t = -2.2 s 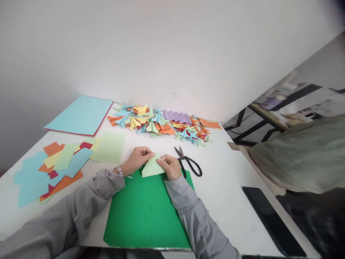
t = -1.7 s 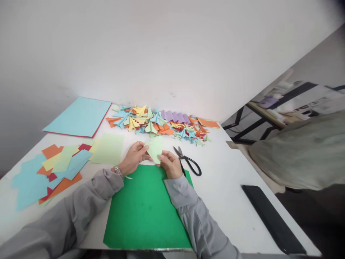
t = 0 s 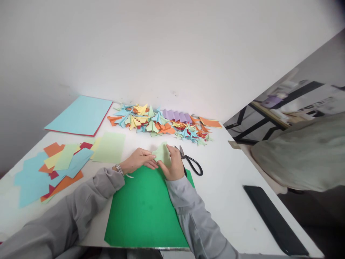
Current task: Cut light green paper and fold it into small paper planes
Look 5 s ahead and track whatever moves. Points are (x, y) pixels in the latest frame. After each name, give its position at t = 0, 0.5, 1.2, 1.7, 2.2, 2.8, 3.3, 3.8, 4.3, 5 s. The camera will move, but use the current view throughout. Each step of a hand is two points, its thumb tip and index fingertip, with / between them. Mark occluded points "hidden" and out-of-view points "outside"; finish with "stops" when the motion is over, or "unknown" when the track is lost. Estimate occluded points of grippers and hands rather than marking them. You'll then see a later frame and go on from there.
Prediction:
light green folded paper: (161, 154) (161, 153) (161, 152) (161, 150) (161, 150) (160, 149) (158, 147) (158, 149) (157, 148) (155, 146)
left hand: (158, 157)/(157, 162) (156, 156)/(156, 162) (156, 156)/(156, 161) (157, 155)/(157, 160) (156, 153)/(157, 159) (157, 157)/(154, 161) (156, 156)/(157, 157) (156, 159)/(156, 156) (157, 158)/(156, 156) (156, 156)/(152, 155)
right hand: (160, 160)/(166, 144) (159, 159)/(170, 143) (159, 159)/(167, 143) (159, 159)/(156, 156) (159, 159)/(156, 156) (160, 159)/(156, 156) (159, 156)/(166, 145) (160, 156)/(164, 148) (160, 155)/(164, 150) (160, 154)/(161, 155)

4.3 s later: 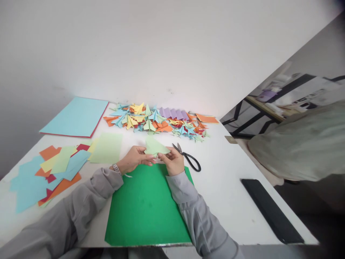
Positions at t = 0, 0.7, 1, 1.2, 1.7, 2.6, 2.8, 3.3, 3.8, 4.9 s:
left hand: (155, 157)/(154, 155) (154, 155)/(150, 154) (156, 157)/(142, 155) (156, 157)/(142, 155) (156, 155)/(155, 161) (157, 157)/(155, 161) (157, 156)/(154, 160) (158, 157)/(154, 161) (158, 159)/(155, 162) (160, 162)/(158, 165)
right hand: (158, 154)/(162, 148) (158, 153)/(159, 154) (154, 155)/(155, 156) (154, 155)/(156, 156) (157, 153)/(159, 156) (159, 152)/(158, 157) (159, 151)/(158, 156) (156, 152)/(156, 159) (154, 155)/(157, 160) (156, 154)/(160, 162)

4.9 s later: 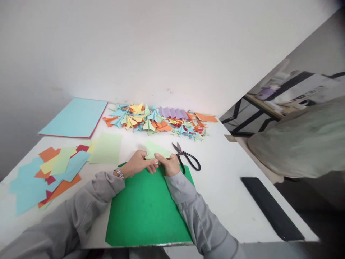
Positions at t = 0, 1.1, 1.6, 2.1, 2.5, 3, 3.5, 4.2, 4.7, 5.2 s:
left hand: (160, 162)/(157, 165) (159, 164)/(155, 170) (159, 162)/(155, 168) (158, 160)/(157, 167) (157, 162)/(154, 168) (158, 161)/(156, 168) (155, 154)/(152, 160) (152, 153)/(147, 159) (151, 155)/(148, 161) (152, 151)/(149, 159)
right hand: (156, 154)/(160, 162) (153, 155)/(154, 168) (155, 156)/(157, 169) (158, 153)/(162, 169) (155, 155)/(159, 170) (158, 152)/(162, 171) (151, 157)/(154, 168) (151, 155)/(151, 165) (150, 158)/(153, 169) (151, 157)/(153, 168)

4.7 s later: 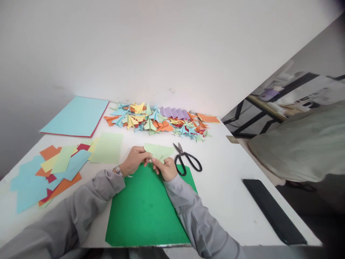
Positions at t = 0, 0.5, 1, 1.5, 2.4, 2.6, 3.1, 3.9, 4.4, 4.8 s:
left hand: (152, 155)/(149, 160) (153, 151)/(150, 159) (155, 151)/(151, 159) (156, 154)/(150, 159) (155, 152)/(150, 159) (156, 152)/(150, 159) (150, 144)/(151, 156) (159, 161)/(155, 166) stops
right hand: (151, 158)/(154, 169) (152, 157)/(154, 168) (151, 158)/(153, 169) (150, 158)/(153, 169) (149, 159)/(150, 167) (150, 159)/(152, 167) (149, 161)/(151, 168) (156, 154)/(161, 161) (154, 156)/(155, 165) (158, 152)/(159, 167)

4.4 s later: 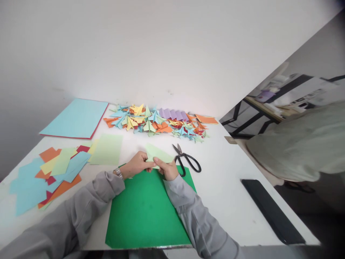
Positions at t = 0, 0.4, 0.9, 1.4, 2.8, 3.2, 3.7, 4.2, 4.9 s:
left hand: (156, 165)/(152, 169) (158, 163)/(153, 168) (157, 163)/(153, 166) (157, 160)/(153, 165) (152, 151)/(144, 159) (147, 145)/(145, 157) (153, 152)/(145, 160) (148, 157)/(152, 148) (153, 159)/(155, 160)
right hand: (154, 157)/(154, 166) (157, 154)/(158, 169) (158, 153)/(158, 170) (165, 148)/(161, 165) (149, 160)/(151, 171) (149, 161)/(151, 173) (150, 160)/(150, 168) (160, 151)/(155, 163) (165, 151)/(155, 165)

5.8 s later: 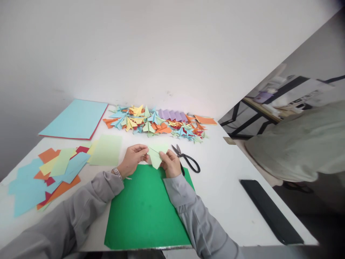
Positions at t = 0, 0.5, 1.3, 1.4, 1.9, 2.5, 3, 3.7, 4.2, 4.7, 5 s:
light green folded paper: (156, 155) (156, 157) (153, 162) (153, 166) (154, 160) (152, 160) (152, 160) stops
left hand: (150, 150)/(148, 149) (151, 152)/(151, 150) (151, 155)/(151, 154) (153, 160)/(152, 157) (152, 157)/(153, 151) (151, 159)/(155, 151) (151, 157)/(153, 153) (153, 156)/(153, 157) (153, 155)/(153, 149) stops
right hand: (160, 152)/(160, 152) (157, 155)/(157, 153) (161, 153)/(159, 156) (158, 157)/(158, 158) (160, 154)/(161, 153) (157, 160)/(156, 154) (155, 159)/(155, 156) (156, 156)/(157, 158) stops

